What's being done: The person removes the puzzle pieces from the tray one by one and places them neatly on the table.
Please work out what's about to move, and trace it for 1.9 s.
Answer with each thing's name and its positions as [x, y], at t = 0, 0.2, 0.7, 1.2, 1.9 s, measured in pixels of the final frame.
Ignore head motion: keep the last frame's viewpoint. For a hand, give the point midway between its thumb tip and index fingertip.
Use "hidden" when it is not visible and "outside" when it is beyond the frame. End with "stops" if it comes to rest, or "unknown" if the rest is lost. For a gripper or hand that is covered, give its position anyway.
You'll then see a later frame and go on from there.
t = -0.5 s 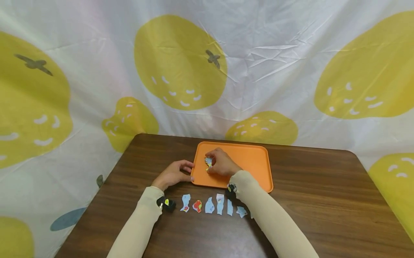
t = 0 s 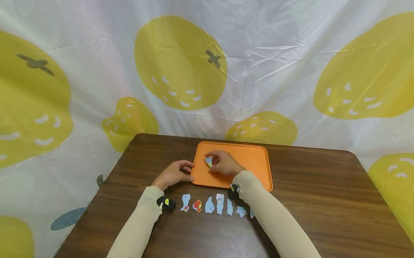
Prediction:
light blue and yellow puzzle piece: [209, 163] [209, 163] [210, 164] [213, 164] [226, 168]
right hand: [209, 161] [209, 161] [210, 161] [213, 162] [225, 165]

